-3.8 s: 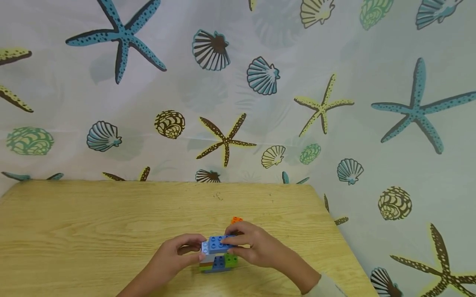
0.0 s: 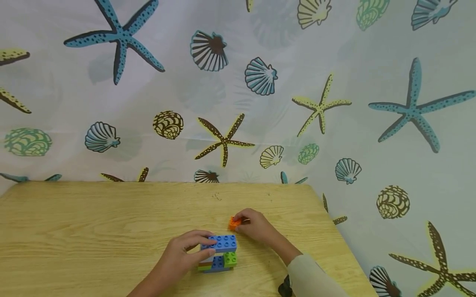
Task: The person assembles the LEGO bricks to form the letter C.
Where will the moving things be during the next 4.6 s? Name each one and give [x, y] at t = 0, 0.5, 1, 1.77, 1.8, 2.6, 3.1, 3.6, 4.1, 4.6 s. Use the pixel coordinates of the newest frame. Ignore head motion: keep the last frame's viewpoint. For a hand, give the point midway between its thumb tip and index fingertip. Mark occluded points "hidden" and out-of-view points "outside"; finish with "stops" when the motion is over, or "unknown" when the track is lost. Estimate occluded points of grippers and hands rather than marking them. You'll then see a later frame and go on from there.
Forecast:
small orange LEGO brick: [235, 224] [239, 226] [242, 236] [236, 250] [236, 250] [235, 251] [236, 251] [236, 251] [235, 251] [234, 246]
left hand: [207, 236] [208, 236] [207, 236] [207, 235] [207, 236] [207, 237] [208, 236] [207, 236] [199, 239] [197, 234]
right hand: [222, 216] [227, 219] [230, 230] [224, 240] [224, 240] [224, 240] [225, 240] [224, 238] [225, 239] [224, 233]

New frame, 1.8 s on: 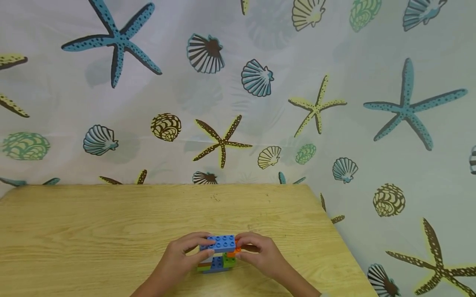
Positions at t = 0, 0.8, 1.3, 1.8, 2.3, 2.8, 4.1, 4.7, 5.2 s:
small orange LEGO brick: [235, 250] [234, 251] [235, 251] [234, 251] [234, 251] [232, 246] [226, 239] stops
left hand: [206, 236] [206, 237] [206, 237] [205, 237] [198, 240] [196, 235] [193, 227] stops
right hand: [223, 240] [222, 240] [224, 240] [223, 238] [223, 239] [222, 233] [215, 224] stops

